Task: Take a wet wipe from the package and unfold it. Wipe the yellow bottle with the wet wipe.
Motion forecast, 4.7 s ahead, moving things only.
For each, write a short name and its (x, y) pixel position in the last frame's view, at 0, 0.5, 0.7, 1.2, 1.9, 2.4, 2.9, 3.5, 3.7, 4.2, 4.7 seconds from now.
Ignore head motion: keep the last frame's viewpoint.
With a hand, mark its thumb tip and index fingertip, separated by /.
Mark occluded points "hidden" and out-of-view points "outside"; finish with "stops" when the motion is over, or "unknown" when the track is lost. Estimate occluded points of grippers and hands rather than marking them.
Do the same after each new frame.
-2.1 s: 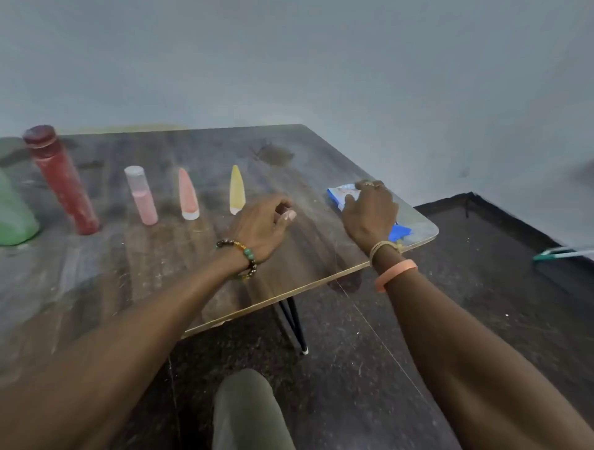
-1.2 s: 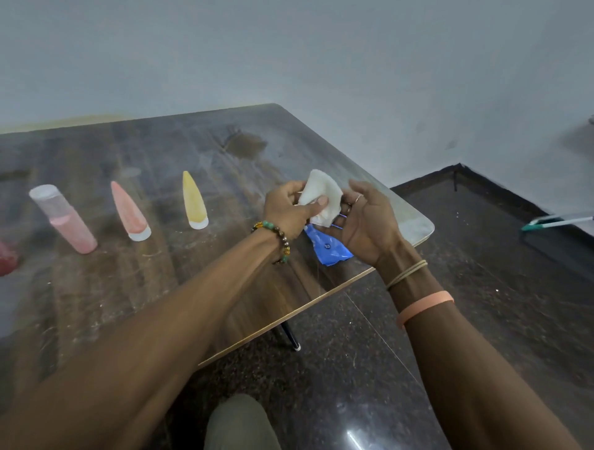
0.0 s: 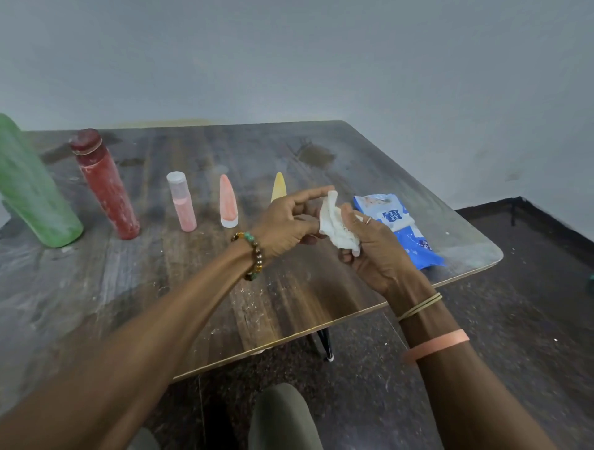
white wet wipe: (337, 225) (337, 234) (323, 219) (328, 217) (336, 222) (339, 230) (335, 222) (340, 207) (332, 219) (337, 238) (329, 243)
left hand: (318, 227)/(330, 193) (330, 217)/(330, 213) (318, 201)/(320, 200) (320, 208)/(326, 210) (322, 205)/(322, 202) (331, 227)/(319, 175) (325, 208)/(319, 208) (327, 225)/(329, 217) (333, 223)/(329, 225) (314, 227)/(326, 224) (326, 243)/(318, 213)
right hand: (343, 207)/(328, 216) (382, 182)/(328, 215) (334, 219)/(330, 221) (346, 213)/(348, 211) (356, 201)/(350, 200) (352, 218)/(345, 209) (338, 222)/(338, 217) (368, 198)/(340, 201) (336, 227)/(329, 210) (342, 228)/(342, 228) (324, 236)/(328, 232)

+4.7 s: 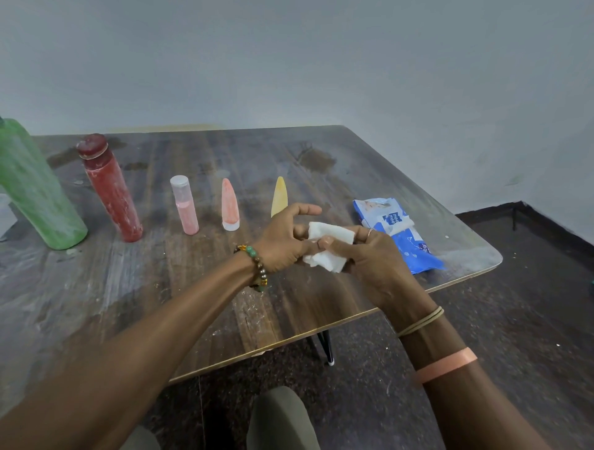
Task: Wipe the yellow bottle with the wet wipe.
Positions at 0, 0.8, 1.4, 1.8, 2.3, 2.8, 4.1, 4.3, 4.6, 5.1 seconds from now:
white wet wipe: (329, 246) (299, 213) (311, 210) (323, 222) (296, 237) (297, 234) (288, 236) (300, 227) (318, 207) (301, 220)
yellow squeeze bottle with white cap: (279, 198) (272, 198) (279, 186) (277, 198) (284, 221) (274, 219) (261, 254) (264, 245) (266, 236) (270, 248)
left hand: (326, 246)/(319, 216) (281, 223)/(274, 224) (290, 215)/(276, 210) (284, 218)/(274, 216) (292, 250)/(275, 229) (291, 241)/(274, 231) (271, 263)/(269, 239) (282, 263)/(267, 235) (280, 260)/(262, 228) (270, 265)/(265, 237)
right hand: (325, 239)/(329, 235) (306, 208)/(301, 207) (310, 207)/(301, 202) (325, 216)/(325, 209) (308, 240)/(302, 215) (308, 236)/(300, 212) (309, 234)/(295, 218) (315, 231)/(302, 209) (336, 219)/(315, 194) (316, 221)/(290, 210)

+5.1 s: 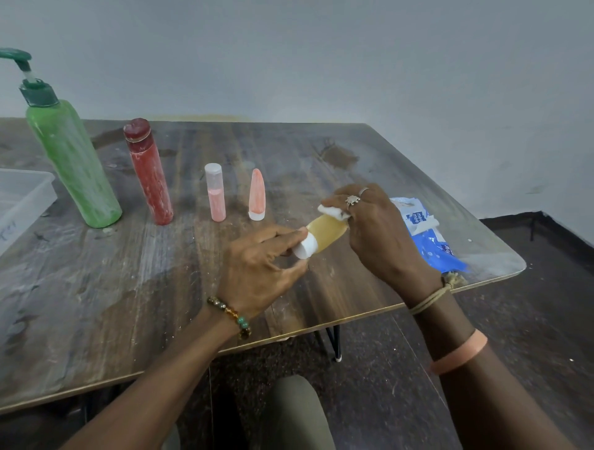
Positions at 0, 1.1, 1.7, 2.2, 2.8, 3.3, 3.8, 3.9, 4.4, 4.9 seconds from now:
white wet wipe: (333, 212) (330, 224) (341, 207) (309, 226) (328, 207) (338, 232) (296, 229) (285, 238) (319, 213) (300, 227)
yellow squeeze bottle with white cap: (324, 232) (315, 203) (314, 207) (319, 203) (318, 224) (305, 215) (309, 198) (308, 198) (310, 202) (310, 191)
left hand: (300, 255)/(298, 227) (311, 232)/(292, 216) (309, 236)/(288, 212) (301, 237)/(293, 210) (297, 242)/(298, 222) (298, 242)/(275, 218) (302, 233)/(284, 207) (298, 233)/(283, 211) (299, 225)/(301, 227) (289, 221)/(301, 235)
right hand: (349, 215)/(323, 202) (340, 224)/(331, 199) (349, 211)/(337, 191) (325, 218)/(309, 200) (344, 216)/(323, 196) (350, 230)/(338, 204) (306, 233)/(291, 210) (298, 234)/(288, 214) (328, 219)/(324, 194) (309, 233)/(305, 208)

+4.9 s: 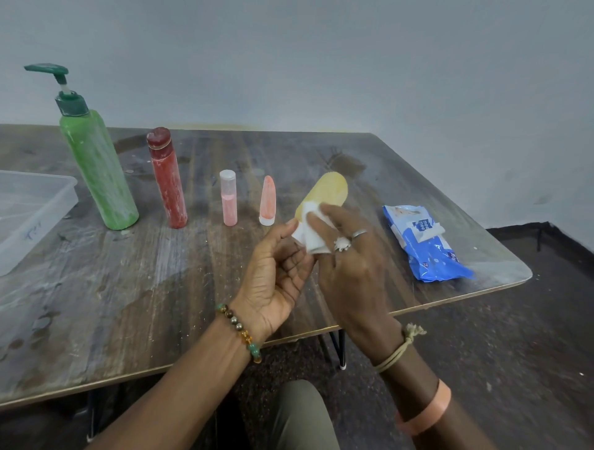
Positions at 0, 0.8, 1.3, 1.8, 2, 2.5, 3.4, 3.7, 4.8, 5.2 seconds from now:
white wet wipe: (312, 230) (324, 214) (333, 205) (335, 217) (328, 200) (332, 225) (335, 231) (326, 256) (305, 238) (302, 252)
yellow squeeze bottle with white cap: (322, 197) (312, 220) (308, 212) (300, 210) (309, 217) (301, 202) (315, 221) (313, 226) (300, 223) (291, 216)
left hand: (302, 225)/(313, 238) (299, 233)/(309, 247) (292, 224)/(313, 247) (284, 229)/(302, 248) (292, 233)/(307, 251) (280, 231)/(296, 233) (285, 252)/(290, 228) (283, 260)/(285, 231) (290, 252)/(275, 230) (293, 243)/(268, 212)
right hand: (321, 237)/(317, 212) (334, 219)/(324, 197) (348, 210)/(341, 187) (350, 222)/(331, 195) (342, 212)/(328, 188) (339, 227)/(323, 207) (331, 223)/(320, 205) (321, 243)/(309, 237) (321, 246)/(299, 218) (319, 246)/(297, 221)

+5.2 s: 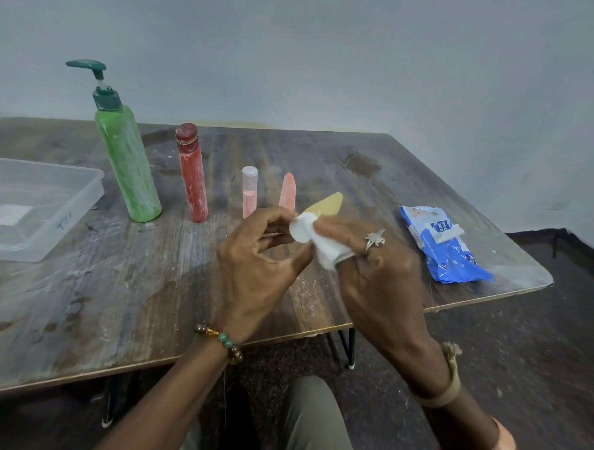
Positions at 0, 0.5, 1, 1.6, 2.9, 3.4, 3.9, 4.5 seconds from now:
white wet wipe: (329, 248) (316, 247) (328, 238) (341, 230) hidden hidden (344, 237) (321, 257)
yellow squeeze bottle with white cap: (318, 212) (322, 199) (313, 200) (317, 194) (305, 191) (313, 187) (309, 192) (310, 193)
left hand: (319, 239)/(295, 208) (306, 231)/(308, 228) (310, 230)/(319, 230) (312, 232)/(321, 226) (312, 239)/(324, 229) (313, 237)/(326, 228) (319, 237)/(326, 228) (330, 239)/(312, 221)
right hand: (345, 242)/(325, 218) (336, 243)/(324, 228) (341, 246)/(336, 221) (349, 242)/(344, 216) unknown

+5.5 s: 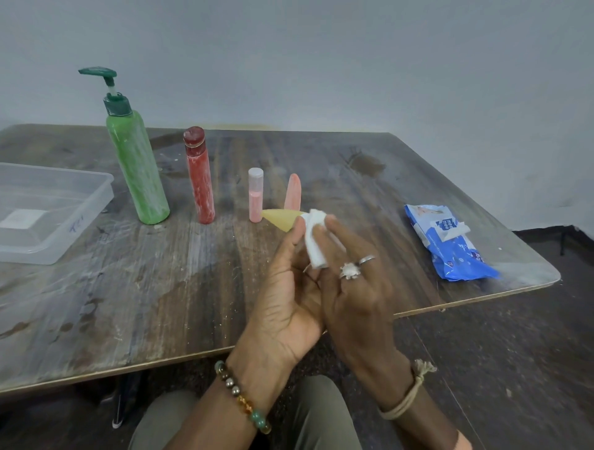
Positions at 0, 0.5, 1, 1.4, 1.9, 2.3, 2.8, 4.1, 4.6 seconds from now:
white wet wipe: (316, 238) (305, 255) (328, 222) (330, 190) (347, 220) (327, 218) (366, 208) (373, 194) (362, 196)
yellow squeeze bottle with white cap: (287, 220) (282, 211) (304, 197) (325, 224) (323, 213) (313, 205) (325, 213) (359, 208) (350, 199)
left hand: (303, 221)/(329, 228) (305, 218)/(321, 223) (317, 239)/(324, 236) (327, 264)/(336, 270) (325, 255)/(321, 245) (323, 247)/(301, 226) (315, 252)/(291, 215) (332, 220)/(338, 198) (336, 214)/(339, 199)
right hand: (341, 246)/(331, 224) (316, 254)/(307, 235) (337, 231)/(329, 201) (349, 196)/(329, 170) (355, 228)/(350, 194) (344, 233)/(329, 207) (372, 228)/(349, 202) (396, 198)/(366, 185) (387, 194)/(372, 177)

